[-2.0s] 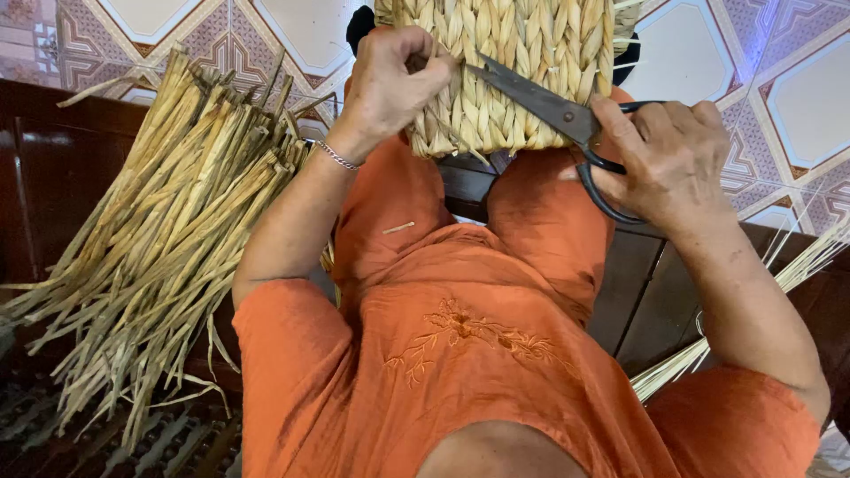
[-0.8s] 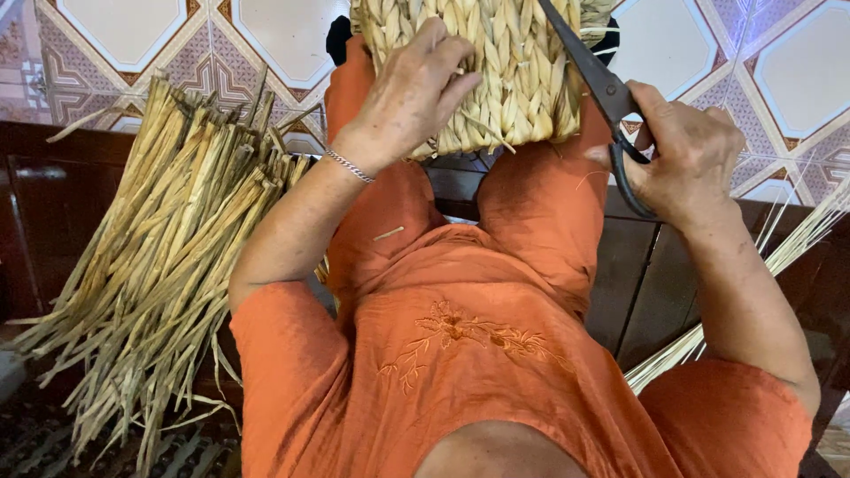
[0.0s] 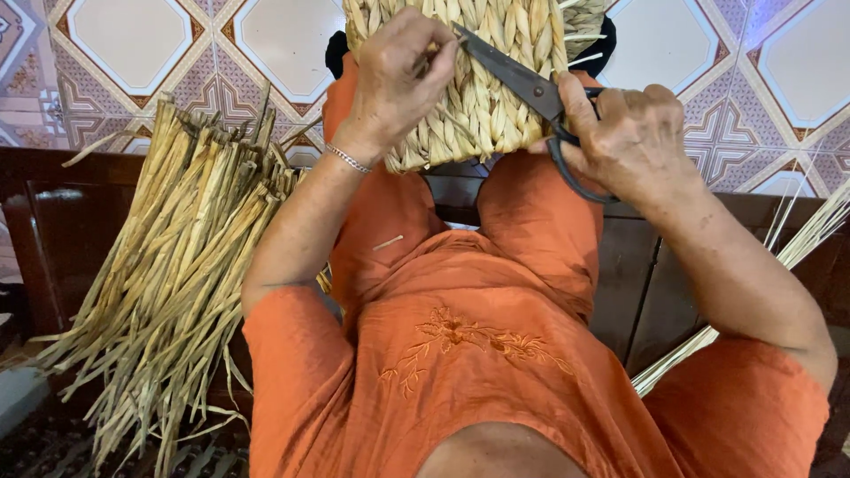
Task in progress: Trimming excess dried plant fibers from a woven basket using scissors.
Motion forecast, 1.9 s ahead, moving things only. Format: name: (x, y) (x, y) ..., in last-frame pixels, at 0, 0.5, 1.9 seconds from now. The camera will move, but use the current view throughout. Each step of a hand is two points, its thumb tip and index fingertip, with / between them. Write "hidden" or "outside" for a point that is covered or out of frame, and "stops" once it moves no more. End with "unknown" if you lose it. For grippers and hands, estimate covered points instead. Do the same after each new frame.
black scissors: (542, 96) (581, 108) (537, 130)
left hand: (449, 40)/(448, 46) (381, 66)/(405, 56) (455, 69)/(441, 64)
right hand: (538, 150)/(568, 77) (576, 149)/(601, 110) (536, 181)/(564, 115)

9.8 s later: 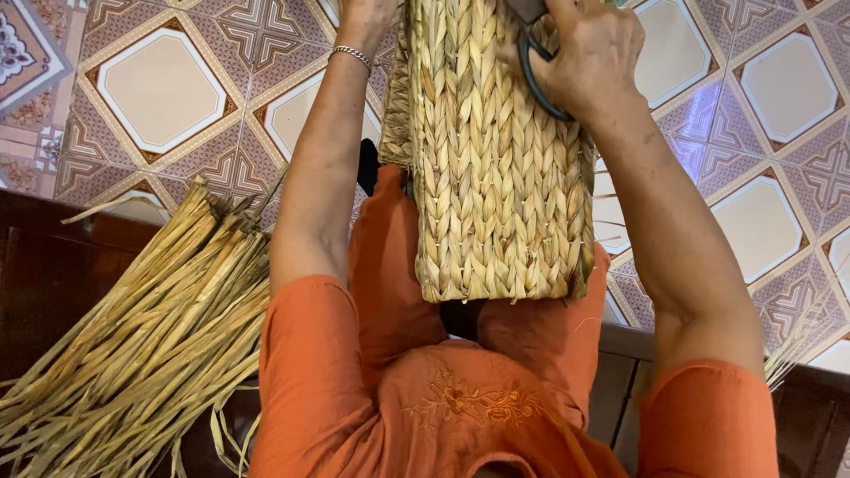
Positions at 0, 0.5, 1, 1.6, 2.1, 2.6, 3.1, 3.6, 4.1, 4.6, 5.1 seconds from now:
black scissors: (530, 19) (481, 27) (502, 34) (458, 54) (426, 65) (497, 27) (496, 35) (492, 50) (470, 56) (636, 87) (628, 131)
woven rectangular basket: hidden hidden (494, 155) (493, 154) (501, 147) (505, 149) (520, 151) (519, 158) (519, 160) (516, 154) (502, 145)
right hand: (504, 61)/outside (454, 43)/(492, 6) (484, 59)/(508, 12) (479, 91)/(483, 52) (461, 78)/(470, 73) (518, 75)/(535, 26) (505, 74)/(510, 28) (520, 85)/(532, 48) (514, 64)/(528, 60) (600, 70)/(622, 61) (609, 116)/(615, 105)

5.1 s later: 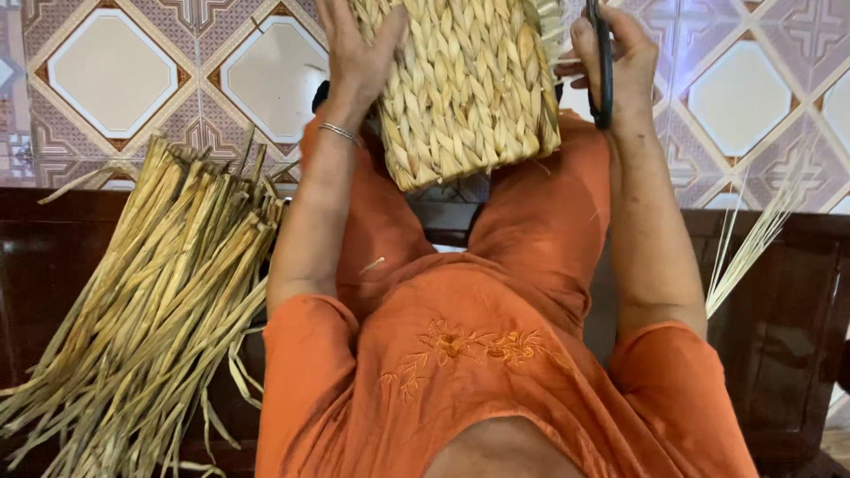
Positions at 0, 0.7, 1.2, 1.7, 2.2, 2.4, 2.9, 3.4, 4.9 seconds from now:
black scissors: (602, 40) (521, 82) (541, 73) (675, 95) (673, 120) (650, 143) (531, 194) (530, 186) (485, 199)
woven rectangular basket: (462, 82) (382, 96) (390, 88) (458, 101) (466, 109) (466, 109) (462, 117) (456, 114) (448, 111)
right hand: (576, 26)/(584, 14) (512, 76)/(517, 81) (536, 79)/(532, 78) (658, 110)/(683, 76) (643, 142)/(687, 109) (656, 188)/(663, 123) (576, 206)/(508, 196) (588, 186)/(501, 191) (533, 211)/(466, 203)

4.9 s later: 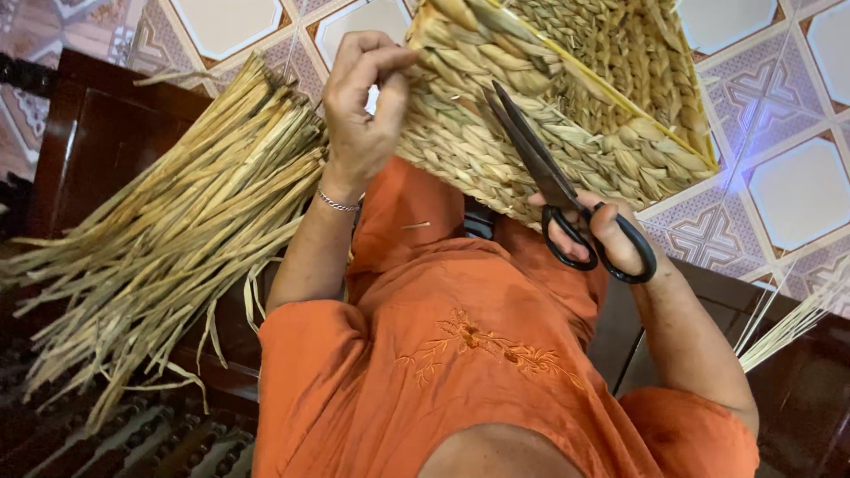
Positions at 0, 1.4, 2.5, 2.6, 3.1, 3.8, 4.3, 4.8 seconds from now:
black scissors: (558, 191) (593, 191) (732, 147) (744, 137) (645, 159) (669, 204) (640, 247) (630, 229)
woven rectangular basket: (547, 100) (546, 124) (548, 100) (557, 100) (534, 116) (543, 143) (513, 162) (516, 165)
left hand: (396, 70)/(410, 58) (395, 55)/(396, 51) (433, 23)/outside (425, 31)/outside (447, 124)/(431, 88) (514, 132)/(524, 101) (602, 192)/(595, 191) (594, 190)/(591, 195)
right hand: (607, 209)/(534, 196) (602, 227)/(571, 184) (706, 150)/(733, 129) (711, 144)/(746, 122) (630, 162)/(645, 149) (694, 212)/(660, 199) (663, 238)/(623, 263) (650, 216)/(616, 248)

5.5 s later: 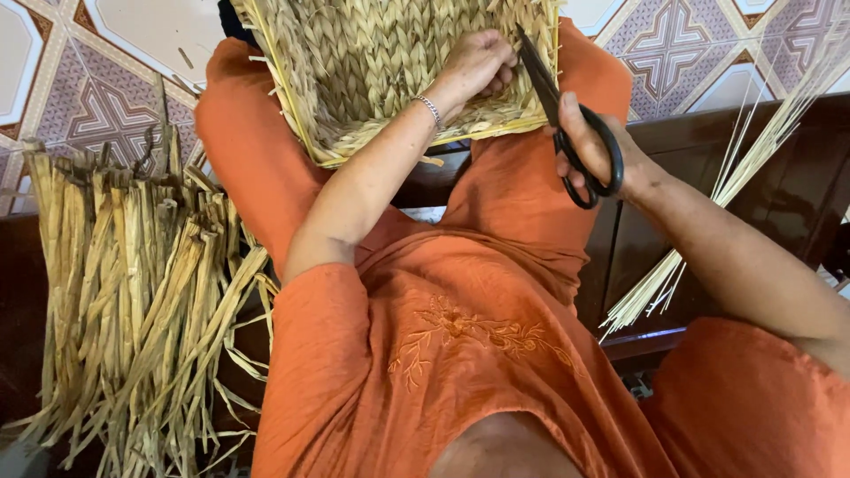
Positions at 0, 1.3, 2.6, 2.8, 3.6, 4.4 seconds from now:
black scissors: (554, 106) (552, 93) (528, 49) (532, 38) (518, 47) (563, 34)
woven rectangular basket: (401, 69) (402, 60) (425, 53) (423, 49) (409, 39) (396, 42)
left hand: (508, 51)/(512, 64) (510, 47)/(502, 62) outside outside outside outside
right hand: (567, 93)/(551, 136) (564, 55)/(548, 125) (549, 16)/(518, 80) (558, 4)/(519, 70) (547, 27)/(507, 85) (597, 7)/(542, 63)

